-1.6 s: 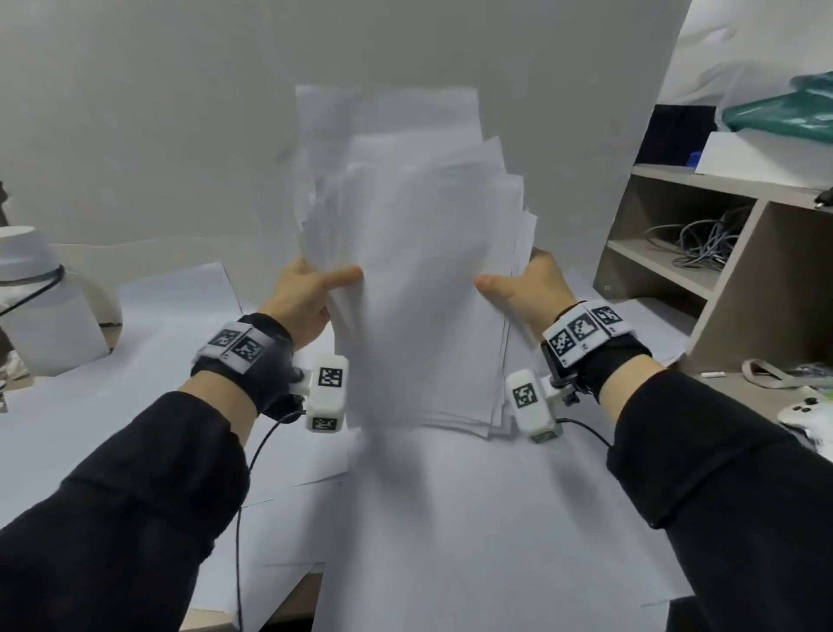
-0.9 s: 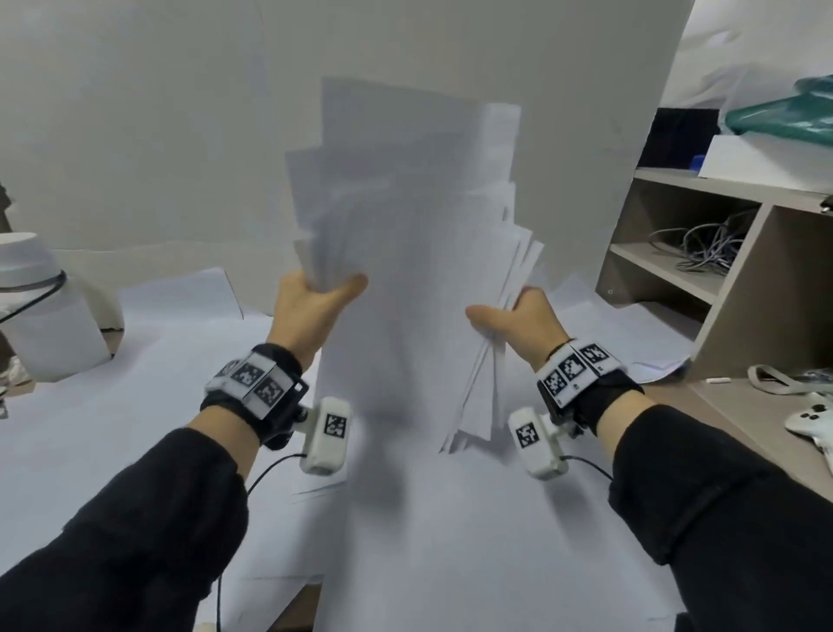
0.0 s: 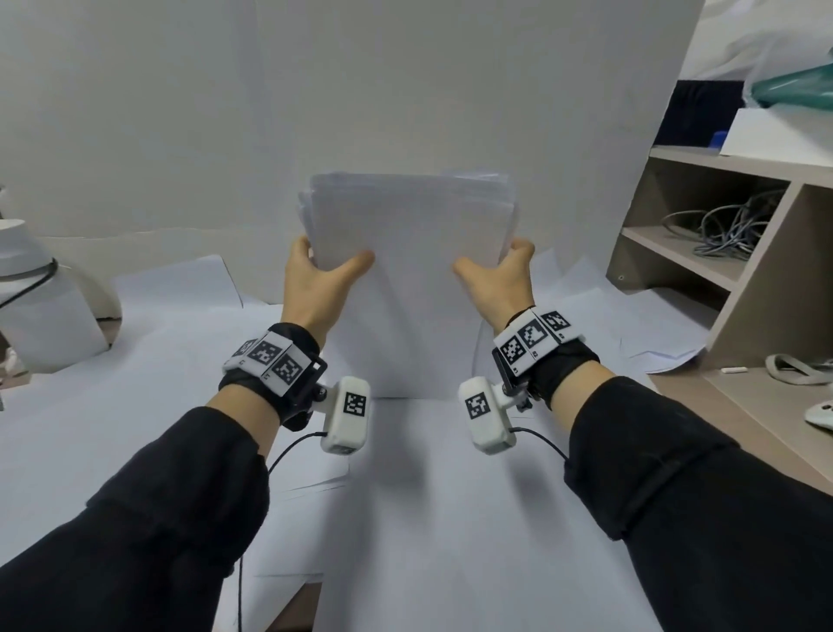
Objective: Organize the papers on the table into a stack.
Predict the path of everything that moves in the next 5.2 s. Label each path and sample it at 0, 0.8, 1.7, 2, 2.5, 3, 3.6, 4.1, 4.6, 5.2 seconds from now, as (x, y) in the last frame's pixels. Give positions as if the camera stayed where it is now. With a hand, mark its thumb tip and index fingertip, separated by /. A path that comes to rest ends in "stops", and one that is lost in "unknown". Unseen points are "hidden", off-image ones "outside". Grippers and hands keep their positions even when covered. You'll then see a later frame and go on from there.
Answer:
neat stack of white paper: (409, 284) (405, 283) (401, 291) (371, 204) (423, 330) (425, 303) (428, 337) (426, 308) (428, 322) (454, 287)
left hand: (370, 256)/(336, 238) (373, 263)/(353, 239) (359, 264)/(359, 253) (320, 236)/(321, 220) (321, 328)/(314, 301) (352, 295)/(341, 271) (361, 291)/(354, 258) (357, 305)/(353, 290) (351, 312)/(342, 307) (353, 291)/(330, 278)
right hand: (460, 259)/(506, 241) (448, 291)/(475, 272) (449, 328)/(455, 312) (456, 285)/(500, 291) (503, 316)/(502, 302) (496, 299)/(513, 271) (524, 301)/(528, 263) (501, 298)/(500, 295) (499, 338)/(496, 329) (548, 299)/(535, 285)

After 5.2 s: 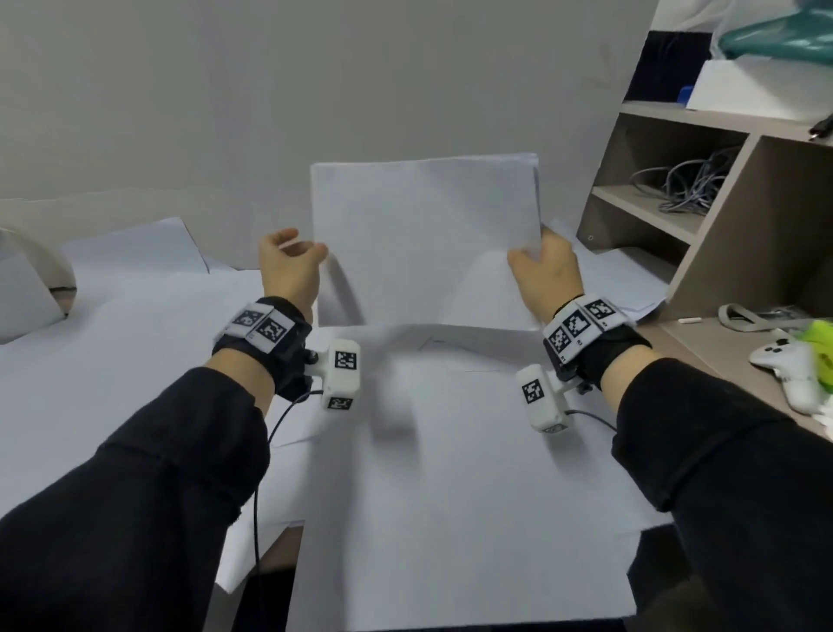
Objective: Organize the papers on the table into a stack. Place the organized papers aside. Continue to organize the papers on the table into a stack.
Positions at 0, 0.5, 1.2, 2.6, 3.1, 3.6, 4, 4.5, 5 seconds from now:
neat stack of white paper: (427, 244) (702, 303) (756, 351) (644, 370) (690, 396) stops
uneven bunch of white sheets: (462, 450) (462, 450) (532, 392) (552, 281) (525, 212) (432, 88) (406, 162) (394, 333) (400, 358)
left hand: (324, 248)/(299, 236) (539, 409)/(512, 393) (603, 513)/(583, 475) (503, 263)/(509, 265) (446, 128)/(456, 134) (360, 16)/(342, 6) (304, 146)/(304, 155) unknown
right hand: (519, 252)/(506, 238) outside outside (783, 460)/(796, 473) (598, 342)/(600, 348) (552, 301)/(584, 313) (511, 211)/(486, 229) (465, 337)/(475, 334) (481, 330)/(490, 330)

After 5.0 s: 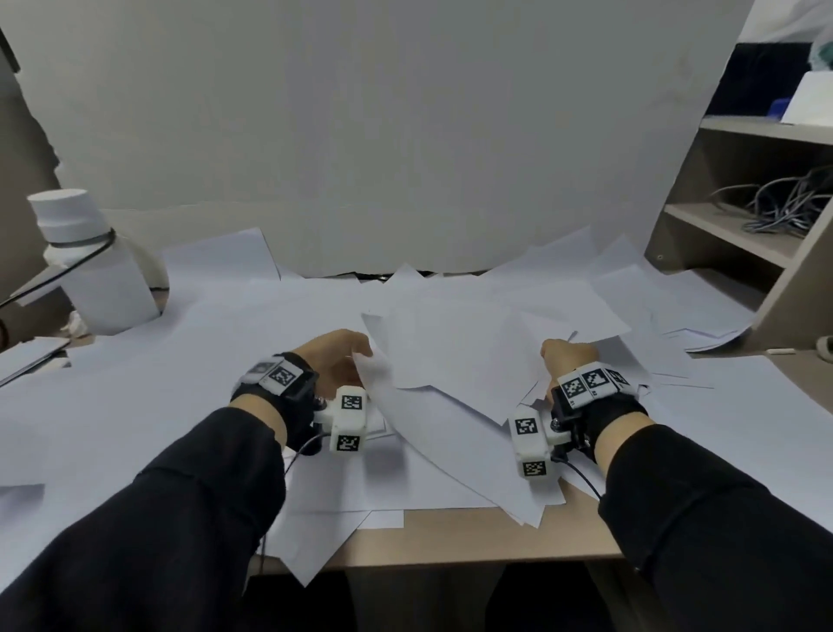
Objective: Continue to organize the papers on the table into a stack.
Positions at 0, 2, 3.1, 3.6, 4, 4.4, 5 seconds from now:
uneven bunch of white sheets: (462, 371) (434, 332) (447, 333) (435, 331) (416, 339) (416, 340) (413, 348)
left hand: (371, 358)/(368, 365) (396, 351)/(397, 361) (395, 360)/(397, 359) (406, 361)/(402, 361) unknown
right hand: (545, 348)/(554, 348) (503, 365)/(507, 359) (501, 364)/(507, 363) (473, 364)/(475, 360) (507, 373)/(506, 365) (497, 361)/(501, 365) (510, 324)/(510, 323)

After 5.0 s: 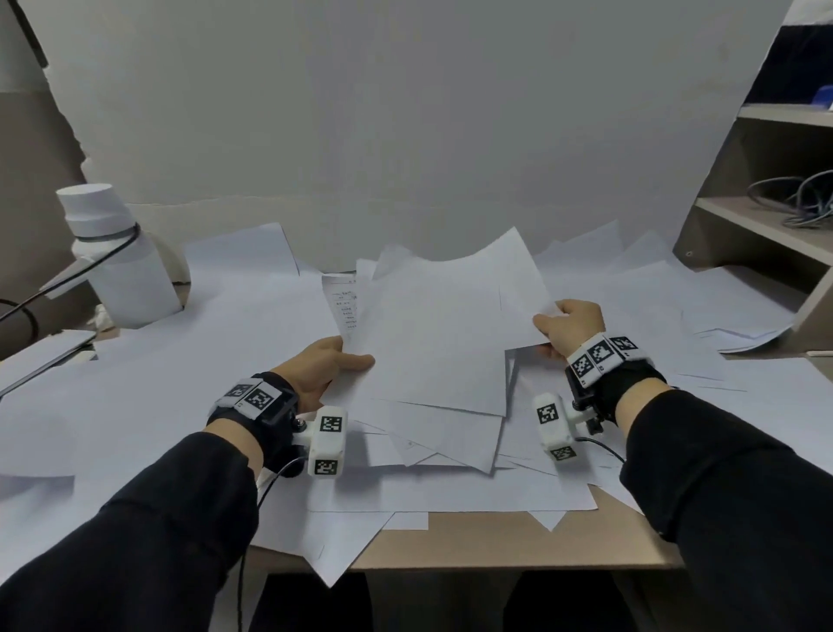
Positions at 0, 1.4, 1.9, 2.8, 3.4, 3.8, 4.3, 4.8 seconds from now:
uneven bunch of white sheets: (436, 345) (415, 357) (414, 310) (422, 292) (439, 359) (454, 347) (491, 300) (486, 305)
small bunch of loose white sheets: hidden hidden hidden hidden (640, 309) (640, 309) (640, 309) (638, 288)
left hand: (369, 365)/(376, 355) (359, 372)/(374, 348) (346, 333)/(350, 307) (366, 335)/(372, 332) (389, 364)/(389, 357) (402, 350)/(403, 341) (457, 327)/(454, 309) (455, 328)/(452, 310)
right hand: (535, 322)/(536, 321) (499, 267)/(521, 260) (523, 319)/(531, 326) (536, 235)/(536, 250) (509, 335)/(510, 326) (651, 328)/(660, 333) (657, 334)/(679, 344) (645, 319)/(666, 317)

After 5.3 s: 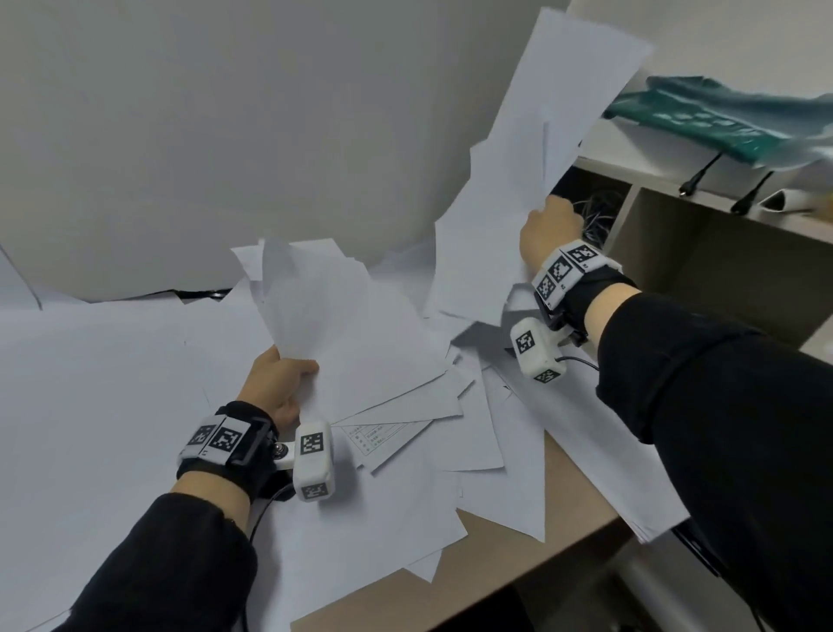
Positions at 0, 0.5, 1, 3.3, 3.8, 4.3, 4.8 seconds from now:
small bunch of loose white sheets: (521, 176) (460, 216) (422, 310) (372, 314) (372, 323) (369, 334) (352, 344)
right hand: (543, 218)/(546, 214) (496, 253)/(497, 253) (413, 356)/(421, 354) (440, 337)/(449, 332) (423, 354)/(425, 344) (445, 351)/(443, 348) (412, 364)/(408, 354)

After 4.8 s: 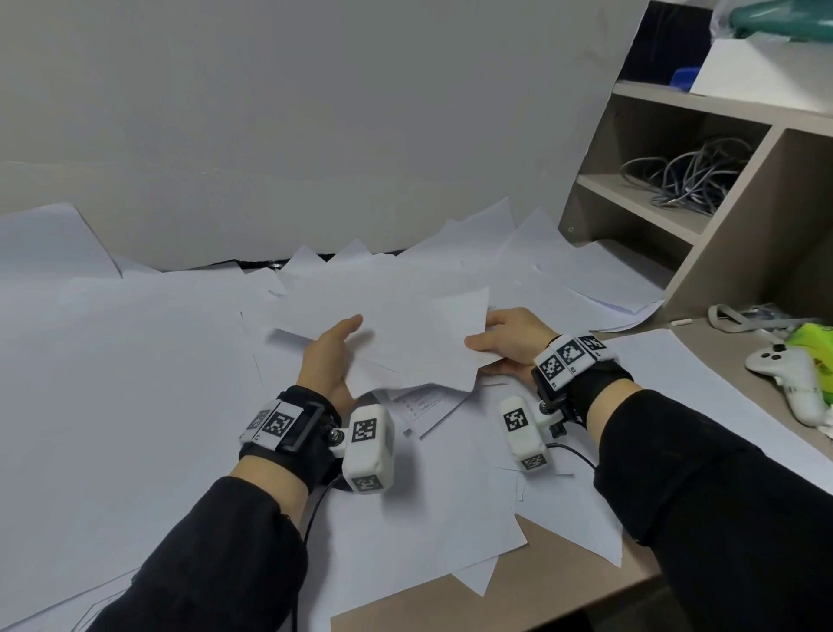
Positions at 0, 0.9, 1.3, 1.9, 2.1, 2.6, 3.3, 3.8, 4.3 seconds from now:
uneven bunch of white sheets: (397, 328) (393, 322) (398, 332) (408, 289) (409, 294) (395, 313) (387, 338) (420, 311) (415, 311)
small bunch of loose white sheets: (401, 326) (400, 322) (401, 332) (408, 303) (409, 307) (399, 320) (391, 340) (420, 318) (415, 317)
left hand: (367, 323)/(371, 329) (349, 351)/(346, 331) (369, 346)/(359, 332) (358, 334)/(361, 306) (360, 338)/(362, 310) (367, 337)/(365, 317) (357, 354)/(353, 337) (377, 342)/(382, 318) (366, 338)/(369, 316)
right hand: (468, 346)/(464, 335) (498, 314)/(499, 309) (467, 363)/(456, 354) (559, 291)/(565, 305) (561, 294)/(567, 295) (492, 325)/(497, 320) (493, 349)/(488, 345) (524, 286)/(529, 295) (559, 270)/(565, 263)

